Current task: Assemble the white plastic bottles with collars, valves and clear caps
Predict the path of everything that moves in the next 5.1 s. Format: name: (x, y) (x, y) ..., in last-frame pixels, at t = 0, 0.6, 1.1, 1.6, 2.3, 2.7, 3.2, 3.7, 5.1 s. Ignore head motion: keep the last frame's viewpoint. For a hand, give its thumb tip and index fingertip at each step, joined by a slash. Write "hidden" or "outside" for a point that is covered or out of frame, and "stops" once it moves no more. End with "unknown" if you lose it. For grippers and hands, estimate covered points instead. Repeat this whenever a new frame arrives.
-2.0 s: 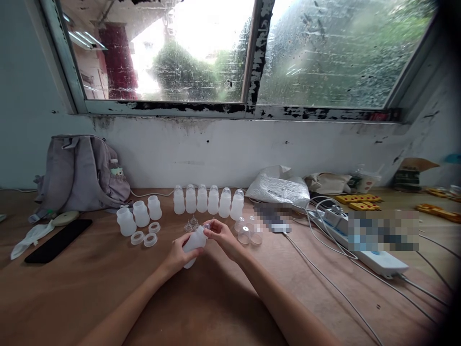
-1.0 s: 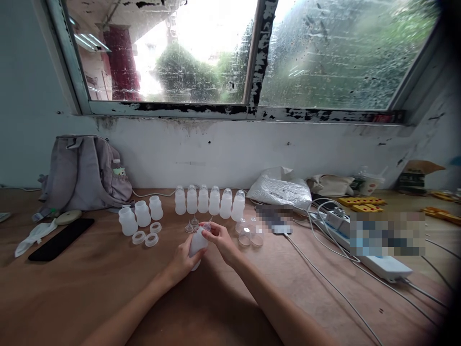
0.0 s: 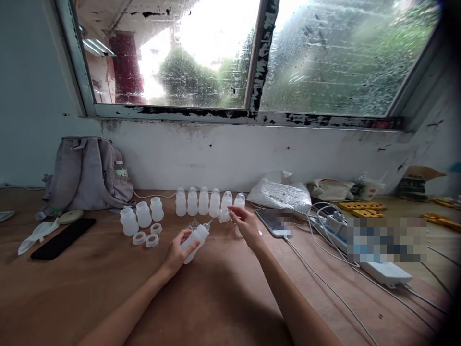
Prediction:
white plastic bottle with collar and valve: (194, 242) (196, 245) (194, 247) (195, 252) (197, 257) (194, 252) (193, 255) (198, 254) (170, 207)
clear plastic cap: (225, 214) (211, 229) (208, 232) (209, 239) (211, 242) (209, 237) (213, 248) (216, 247) (170, 193)
left hand: (197, 241)/(194, 233) (200, 244)/(197, 236) (200, 245)/(197, 238) (201, 251)/(199, 244) (202, 252)/(203, 246) (199, 248)/(200, 243) (199, 258)/(201, 247) (203, 260)/(205, 245) (176, 195)/(175, 192)
right hand: (228, 213)/(226, 209) (217, 222)/(212, 220) (215, 224)/(211, 224) (215, 230)/(212, 232) (218, 232)/(214, 233) (214, 228)/(209, 233) (207, 236)/(204, 243) (210, 232)/(206, 243) (210, 229)/(203, 243)

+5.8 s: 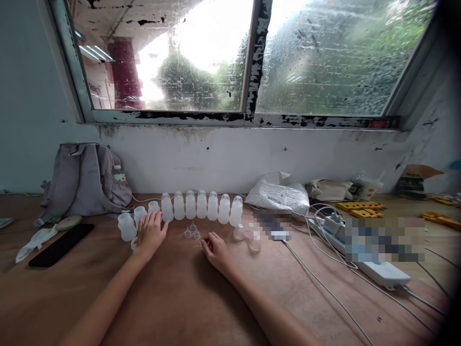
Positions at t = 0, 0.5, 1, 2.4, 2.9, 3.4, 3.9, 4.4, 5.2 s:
white plastic bottle: (153, 209) (153, 209) (153, 209) (153, 209) (153, 209) (153, 209) (153, 209) (154, 213) (195, 252)
white screw collar: (160, 235) (164, 237) (187, 252) (195, 249) (196, 247) (184, 247) (188, 246) (196, 241) (203, 234)
clear silicone valve: (197, 235) (191, 246) (189, 251) (195, 248) (196, 248) (189, 246) (192, 245) (201, 240) (207, 234)
left hand: (167, 220)/(164, 212) (166, 237)/(165, 236) (189, 256)/(191, 245) (191, 260)/(193, 245) (192, 255)/(194, 246) (182, 244)/(185, 242) (183, 242)/(185, 235) (160, 210)/(156, 205) (200, 251)/(190, 228)
right hand: (201, 241)/(201, 244) (193, 254)/(190, 250) (201, 245)/(197, 243) (198, 248)/(200, 241) (199, 247)/(200, 243) (192, 242)/(192, 236) (195, 242)/(197, 244) (204, 237)/(205, 240) (211, 233)/(211, 233)

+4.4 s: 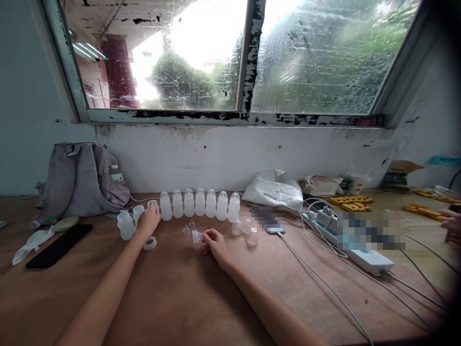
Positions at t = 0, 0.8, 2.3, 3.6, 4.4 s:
white plastic bottle: (153, 210) (196, 245) (193, 242) (191, 239) (195, 252)
white screw collar: (196, 236) (203, 229) (201, 233) (200, 232) (203, 239)
clear silicone valve: (200, 236) (207, 230) (206, 229) (205, 228) hidden
clear plastic cap: (236, 229) (236, 229) (236, 229) (218, 221) (208, 232)
left hand: (159, 208)/(155, 203) (200, 246)/(189, 224) (199, 247)/(198, 235) (192, 245)/(192, 228) (197, 243)/(205, 247)
right hand: (203, 233)/(204, 236) (210, 228)/(210, 229) (207, 230)/(202, 228) (224, 220)/(222, 216) (204, 230)/(200, 228)

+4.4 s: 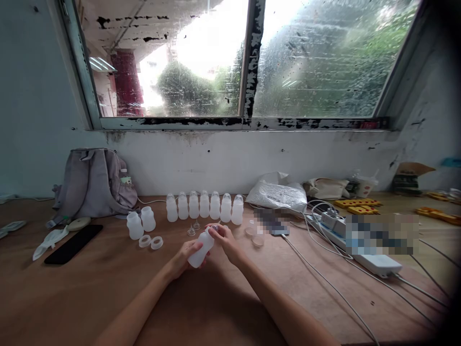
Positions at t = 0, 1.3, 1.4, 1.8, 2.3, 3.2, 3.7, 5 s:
white plastic bottle: (200, 250) (197, 241) (197, 241) (198, 241) (198, 241) (197, 247) (197, 244) (189, 229)
white screw collar: (207, 238) (206, 234) (206, 234) (207, 235) (207, 235) (207, 240) (207, 238) (187, 215)
clear plastic cap: (212, 232) (216, 224) (215, 224) (213, 229) (212, 232) (211, 238) (210, 235) (186, 209)
left hand: (202, 242)/(209, 247) (200, 249)/(198, 231) (200, 248)/(198, 231) (201, 250)/(199, 232) (201, 251)/(200, 232) (200, 256)/(200, 237) (200, 250)/(198, 232) (188, 212)/(184, 209)
right hand: (209, 230)/(205, 228) (224, 223)/(220, 216) (223, 224)/(219, 217) (221, 224)/(220, 224) (218, 231)/(215, 224) (216, 235)/(215, 233) (215, 232)/(211, 226) (214, 234)/(212, 235)

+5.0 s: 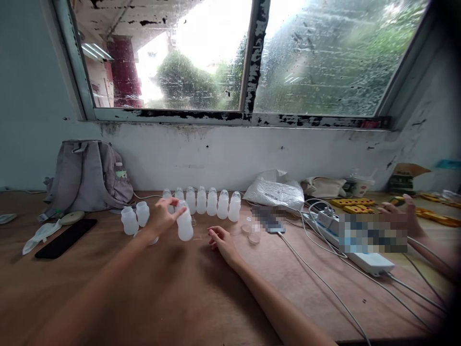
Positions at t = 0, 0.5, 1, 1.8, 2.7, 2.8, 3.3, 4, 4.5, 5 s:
white plastic bottle: (184, 225) (156, 209) stops
white screw collar: (182, 210) (155, 198) stops
white screw collar: (153, 240) (153, 240) (153, 240) (180, 223) (191, 238) (192, 239) (193, 238) stops
clear silicone valve: (187, 227) (187, 227) (187, 227) (191, 238) stops
clear plastic cap: (181, 205) (154, 194) stops
left hand: (184, 208)/(180, 204) (158, 195)/(152, 195) (156, 195)/(148, 187) (183, 224)/(180, 218) (196, 240)/(193, 235) (197, 240)/(193, 234) (191, 227)/(191, 232) (197, 232)/(197, 229) (194, 232)/(197, 232) (190, 231)/(192, 235)
right hand: (210, 230)/(208, 231) (209, 232)/(207, 233) (205, 233)/(203, 235) (194, 237)/(192, 230) (202, 231)/(201, 225) (202, 232)/(200, 226) (199, 238)/(194, 229) (200, 234)/(197, 231) (201, 235)/(199, 232) (196, 236)/(196, 232)

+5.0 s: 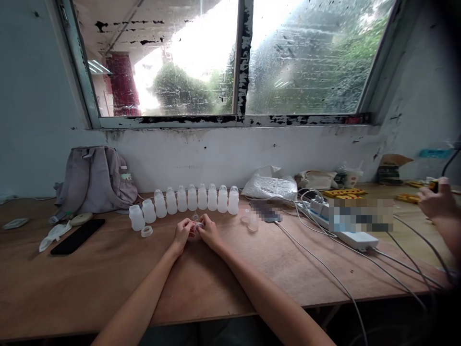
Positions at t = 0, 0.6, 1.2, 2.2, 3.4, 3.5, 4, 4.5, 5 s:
white plastic bottle: (149, 211) (149, 211) (149, 209) (195, 225) (197, 223) (197, 224) (199, 226) (195, 225) (198, 224)
white screw collar: (197, 226) (199, 227) (204, 223) (204, 214) (205, 216) (204, 218) (206, 220) (201, 215) (205, 217)
clear silicone valve: (197, 227) (199, 227) (204, 224) hidden (209, 213) (209, 215) (211, 218) (203, 210) (204, 210)
left hand: (194, 222)/(196, 226) (195, 221)/(195, 223) (156, 207)/(153, 202) (203, 228)/(196, 215) (199, 230)/(197, 215) stops
right hand: (200, 228)/(199, 224) (203, 227)/(200, 223) (206, 227)/(200, 223) (206, 212)/(203, 207) (211, 211)/(209, 210) (211, 211)/(208, 210) (210, 209)/(215, 216) (206, 213)/(204, 212) (205, 212)/(203, 214)

